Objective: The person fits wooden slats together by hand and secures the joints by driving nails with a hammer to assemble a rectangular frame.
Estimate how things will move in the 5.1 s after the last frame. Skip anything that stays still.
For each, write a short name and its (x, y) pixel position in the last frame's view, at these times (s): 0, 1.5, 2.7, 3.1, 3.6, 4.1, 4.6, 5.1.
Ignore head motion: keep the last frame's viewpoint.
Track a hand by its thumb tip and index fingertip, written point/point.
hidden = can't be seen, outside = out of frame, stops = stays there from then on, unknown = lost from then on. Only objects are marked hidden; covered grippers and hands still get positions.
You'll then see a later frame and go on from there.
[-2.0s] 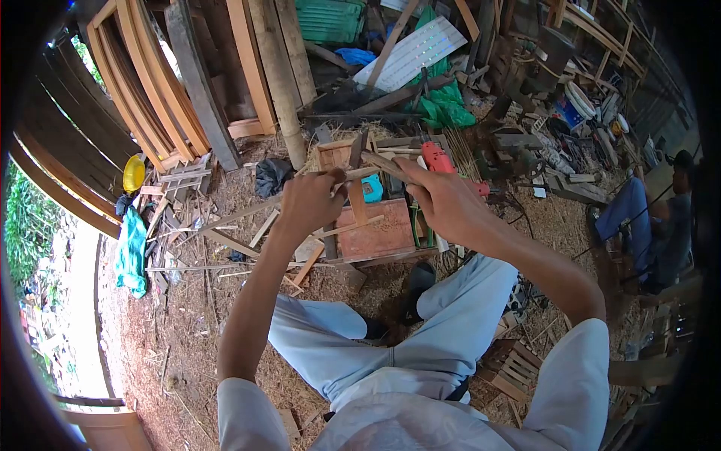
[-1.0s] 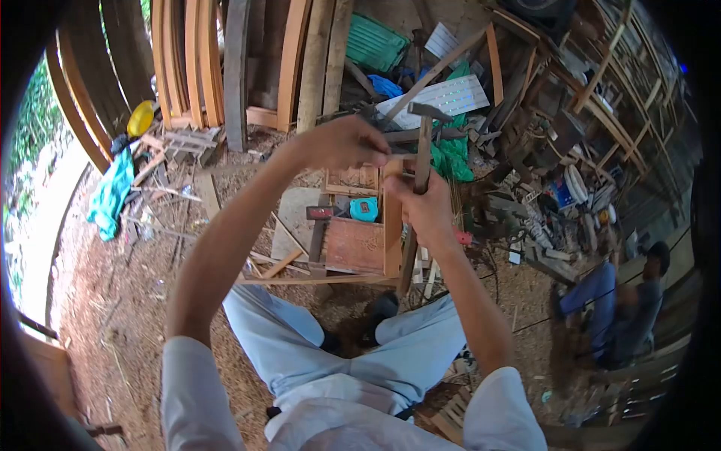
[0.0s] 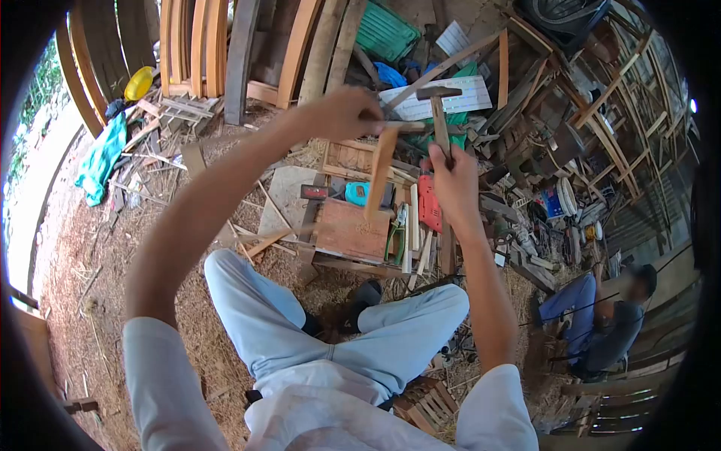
wooden-handled hammer: (443, 144) (416, 188) (404, 199) (404, 201) (404, 201) (408, 193) (400, 202) (404, 193)
rectangular wooden slat frame: (380, 175) (366, 215) (371, 217) stops
left hand: (378, 130)/(376, 121) (373, 202)/(363, 198) (362, 201)/(366, 196) (361, 201)/(363, 196) (365, 203)/(368, 196) (364, 200)/(367, 192) (363, 203)/(362, 194) (367, 202)/(368, 191)
right hand: (430, 146)/(430, 153) (428, 222)/(423, 189) (421, 229)/(418, 193) stops

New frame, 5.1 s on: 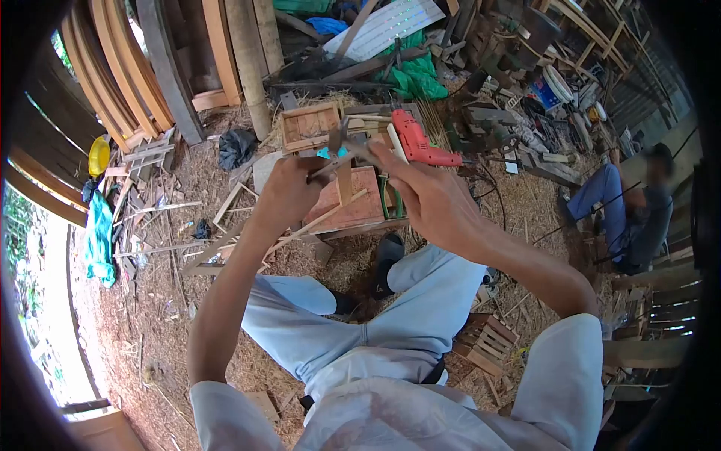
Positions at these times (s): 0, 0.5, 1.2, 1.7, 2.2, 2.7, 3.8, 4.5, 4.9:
wooden-handled hammer: (359, 150) (357, 154) (353, 161) (356, 143) (354, 157) (360, 137) (422, 107) (396, 81) (392, 84)
rectangular wooden slat frame: (344, 184) (346, 184) (346, 185) (346, 183) (347, 185) (343, 183) (277, 67) (267, 88) (254, 94)
left hand: (330, 174)/(327, 159) (318, 175)/(326, 158) (319, 177)/(327, 163) (324, 173)/(325, 163) (318, 174)/(322, 164) (321, 177)/(320, 165) (199, 72)/(212, 82) (165, 95)/(181, 95) (152, 101)/(164, 108)
right hand: (401, 182)/(380, 141) (399, 186)/(378, 145) (396, 190)/(374, 147) (394, 197)/(378, 142) (395, 192)/(379, 150) (398, 185)/(377, 138) (405, 91)/(399, 83) (358, 86)/(360, 83) (346, 90)/(354, 79)

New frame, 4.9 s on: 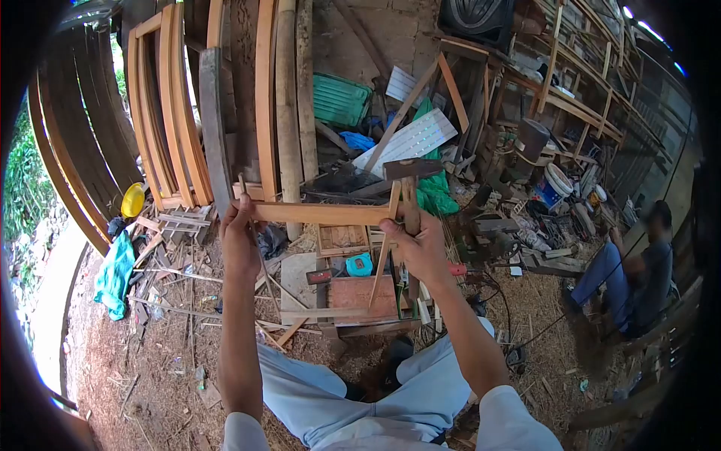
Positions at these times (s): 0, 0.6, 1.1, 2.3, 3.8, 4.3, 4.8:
wooden-handled hammer: (411, 216) (432, 229) (428, 240) (425, 225) (439, 237) (444, 235) (418, 246)
rectangular wooden slat frame: (321, 213) (346, 215) (361, 221) (353, 218) (410, 205) (411, 247) (379, 270)
left hand: (242, 193)/(250, 202) (289, 209)/(291, 205) (316, 212)/(311, 208) (291, 213)/(296, 212) (307, 261)/(313, 247) (299, 273)/(307, 264) (322, 253)/(323, 243)
right hand: (382, 220)/(387, 211) (408, 223)/(410, 220) (410, 234)/(412, 237) (411, 221)/(405, 226) (430, 227)/(428, 227) (427, 228)/(425, 225) (398, 237)/(401, 244)

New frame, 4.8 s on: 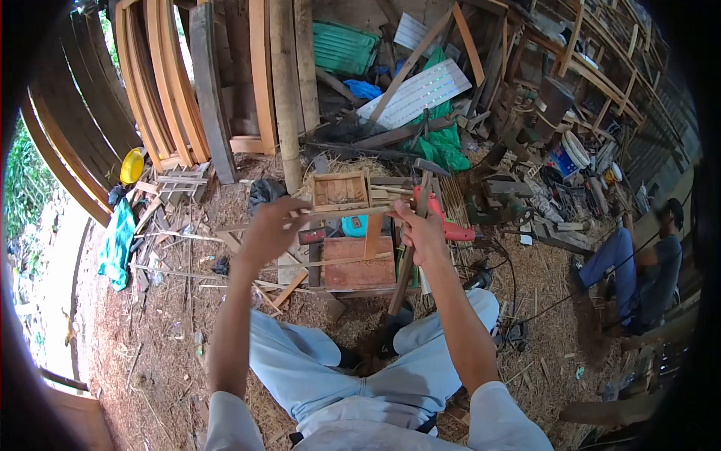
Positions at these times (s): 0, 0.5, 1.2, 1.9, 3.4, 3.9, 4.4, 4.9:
wooden-handled hammer: (420, 209) (418, 211) (373, 192) (363, 178) (388, 195) (398, 201) stops
rectangular wooden slat frame: (373, 236) (376, 235) (339, 210) (353, 220) (354, 229) stops
left hand: (306, 215)/(308, 202) (368, 218)/(374, 208) (319, 190)/(321, 177) (347, 206)/(345, 198) (343, 185)/(342, 183) (351, 195)/(349, 189) (353, 199)/(350, 195) (353, 200)/(350, 195)
right hand: (397, 198)/(401, 206) (398, 203)/(399, 211) (370, 199)/(375, 201) (352, 192)/(357, 195) (365, 193)/(361, 195) (376, 193)/(376, 209) stops

